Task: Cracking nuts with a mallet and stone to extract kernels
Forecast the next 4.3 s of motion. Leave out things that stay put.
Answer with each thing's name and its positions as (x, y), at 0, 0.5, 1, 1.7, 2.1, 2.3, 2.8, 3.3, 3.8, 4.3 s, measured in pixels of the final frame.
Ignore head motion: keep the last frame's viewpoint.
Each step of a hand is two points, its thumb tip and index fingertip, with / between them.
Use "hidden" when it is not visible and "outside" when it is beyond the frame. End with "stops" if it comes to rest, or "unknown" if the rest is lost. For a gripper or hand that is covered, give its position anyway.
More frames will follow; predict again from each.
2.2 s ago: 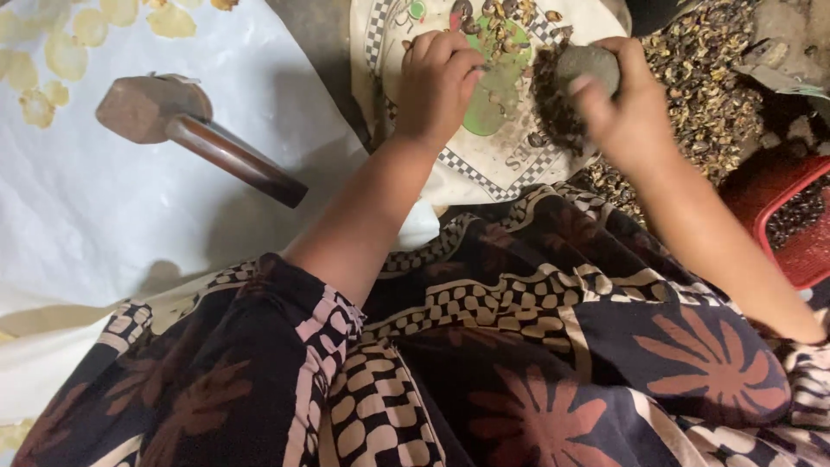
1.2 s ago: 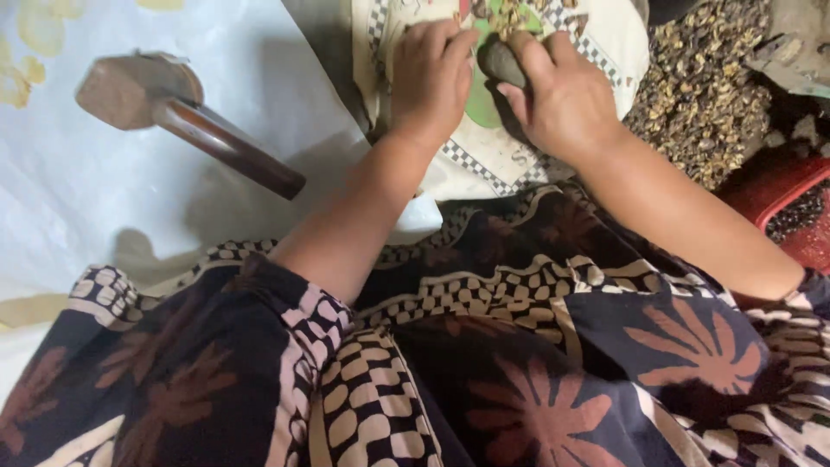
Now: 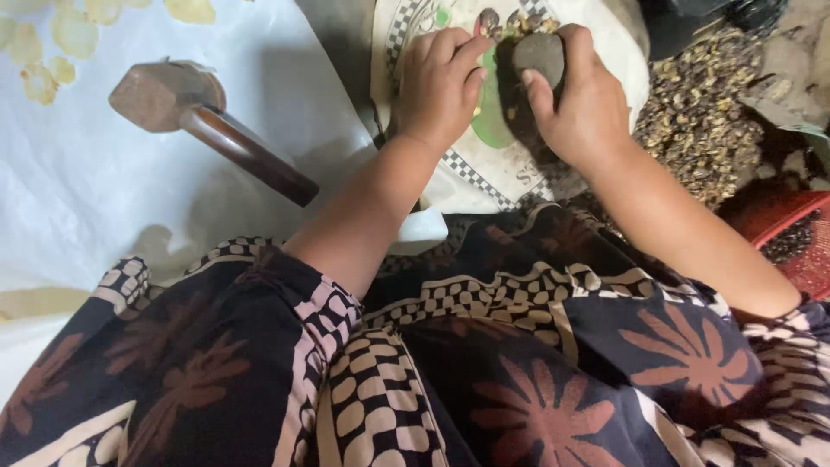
round grey stone: (538, 58) (554, 80) (551, 54) (534, 43) (528, 57) (533, 60) (486, 76) (504, 48) (492, 41) (477, 29)
left hand: (479, 70)/(491, 43) (501, 70)/(503, 62) (478, 76)/(485, 56) (470, 78)/(473, 55) (490, 71)/(489, 63) (493, 78)/(492, 56) (460, 76)/(463, 49) (470, 73)/(468, 54) (452, 59)/(468, 22) (447, 83)/(445, 32)
right hand: (527, 75)/(554, 44) (546, 97)/(573, 58) (545, 71)/(561, 25) (523, 69)/(546, 22) (526, 78)/(548, 33) (527, 79)/(550, 47) (493, 91)/(505, 40) (501, 76)/(517, 30) (493, 68)/(507, 26) (475, 52)/(488, 7)

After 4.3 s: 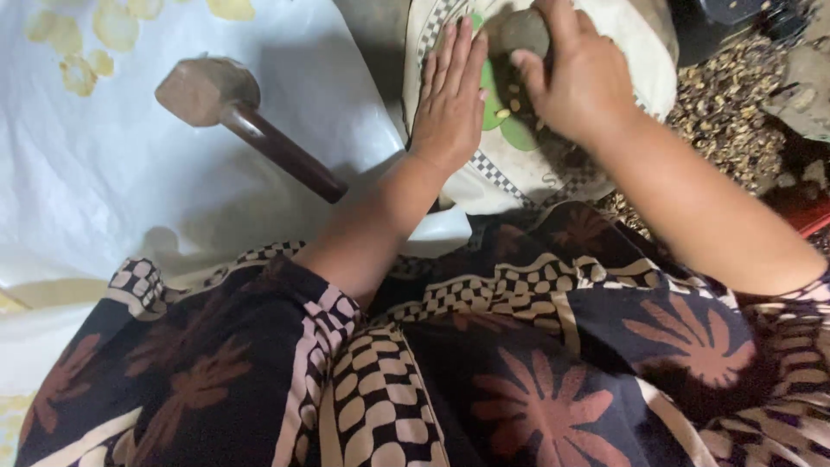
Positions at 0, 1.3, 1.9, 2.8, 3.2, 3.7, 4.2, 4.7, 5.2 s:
round grey stone: (524, 35) (568, 56) (568, 56) (568, 56) (568, 56) (568, 56) (578, 92) (585, 121) (645, 88)
left hand: (483, 87)/(487, 37) (486, 52)/(519, 21) (495, 77)/(510, 75) (563, 125)/(554, 112) (568, 134)/(558, 131) (507, 54)/(518, 67) (538, 128)/(541, 124) (520, 113)/(536, 106) (506, 74)/(514, 64)
right hand: (518, 58)/(535, 13) (769, 49)/(778, 57) (551, 124)/(553, 106) (554, 101)/(565, 127) (563, 110)/(574, 144) (546, 119)/(561, 114) unknown

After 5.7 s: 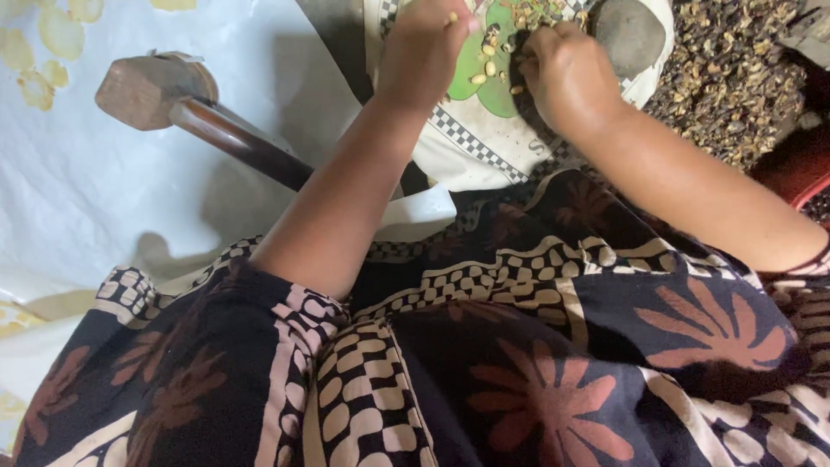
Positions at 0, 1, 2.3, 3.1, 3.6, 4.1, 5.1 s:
mallet with dark brown handle: (182, 110) (182, 110) (182, 110) (259, 108) outside (99, 31) (81, 24)
handful of pale yellow kernels: (489, 65) (451, 27) (439, 10) hidden hidden hidden hidden
left hand: (473, 25)/(453, 38) outside/(473, 12) outside (114, 85)/(102, 68) (104, 69)/(89, 53) (96, 104)/(56, 96) (75, 104)/(70, 108)
right hand: (533, 63)/(531, 64) (528, 77)/(513, 72) (502, 10)/outside (259, 135)/(288, 98) (105, 24)/(125, 9) (110, 53)/(125, 16) (100, 52)/(115, 24)

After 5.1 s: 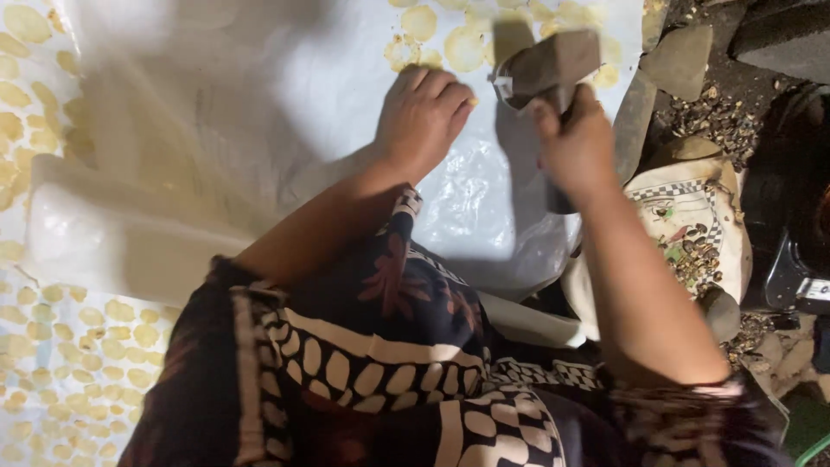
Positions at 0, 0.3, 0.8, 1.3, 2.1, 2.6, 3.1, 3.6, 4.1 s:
mallet with dark brown handle: (554, 87) (701, 67) (562, 71) (502, 86) (536, 47) (458, 76) (500, 72) (434, 116) (456, 81)
left hand: (470, 100)/(464, 99) (477, 84)/(469, 80) (420, 110)/(423, 101) (428, 93)/(422, 96) (421, 104)/(423, 62) (375, 121)/(378, 112) (426, 137)/(410, 119) (369, 129)/(356, 119) (376, 97)/(367, 98)
right hand: (540, 104)/(559, 99) (634, 78)/(641, 70) (530, 87)/(552, 88) (493, 104)/(511, 100) (506, 67)/(520, 83) (450, 93)/(475, 100) (469, 92)/(490, 124) (430, 136)/(460, 136) (444, 111)/(468, 121)

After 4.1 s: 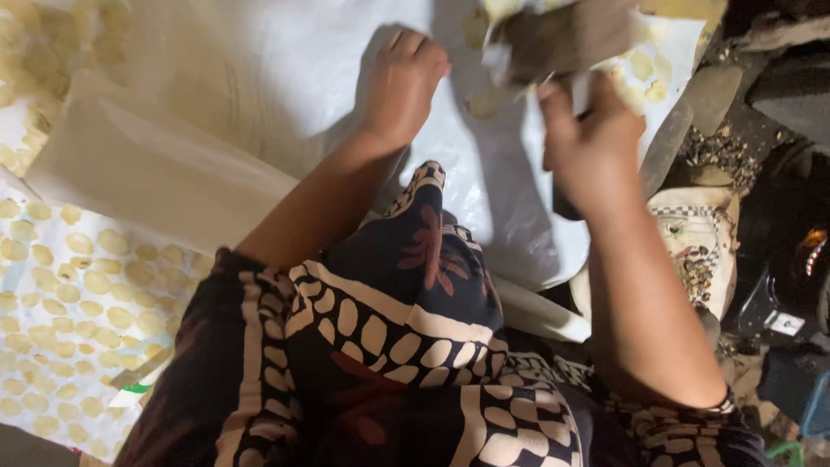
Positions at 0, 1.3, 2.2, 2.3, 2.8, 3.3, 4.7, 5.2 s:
mallet with dark brown handle: (571, 62) (478, 101) (609, 36) (477, 41) (460, 67) (559, 187) (605, 201) (605, 201)
left hand: (455, 69)/(447, 68) (417, 100)/(424, 57) (434, 60)/(432, 53) (402, 65)/(409, 56) (376, 94)/(395, 73) (436, 76)/(425, 21) (667, 366)/(662, 369) (673, 327)/(674, 317)
right hand: (544, 90)/(561, 106) (489, 123)/(501, 115) (523, 27)/(516, 95) (475, 57)/(487, 84) (453, 86)/(480, 90) (538, 207)/(560, 209) unknown

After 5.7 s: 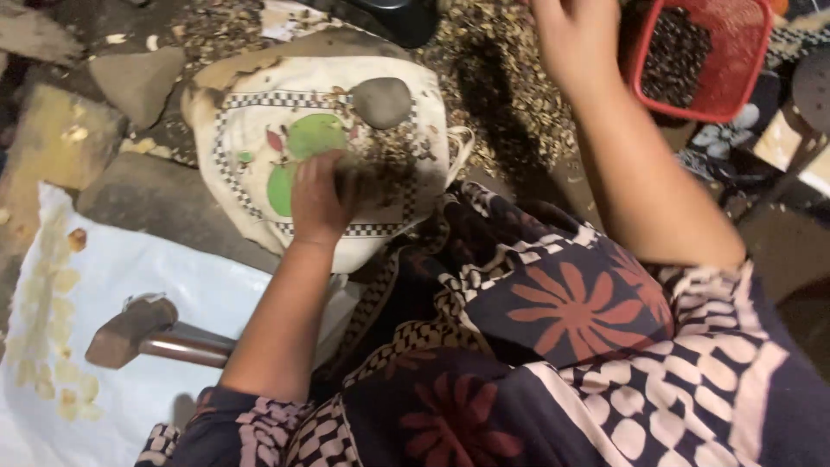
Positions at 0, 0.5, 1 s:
long-handled metal skimmer: (794, 166) (791, 176) (719, 120)
left hand: (351, 171)/(342, 155) (432, 212)/(422, 194) (503, 265)/(519, 252)

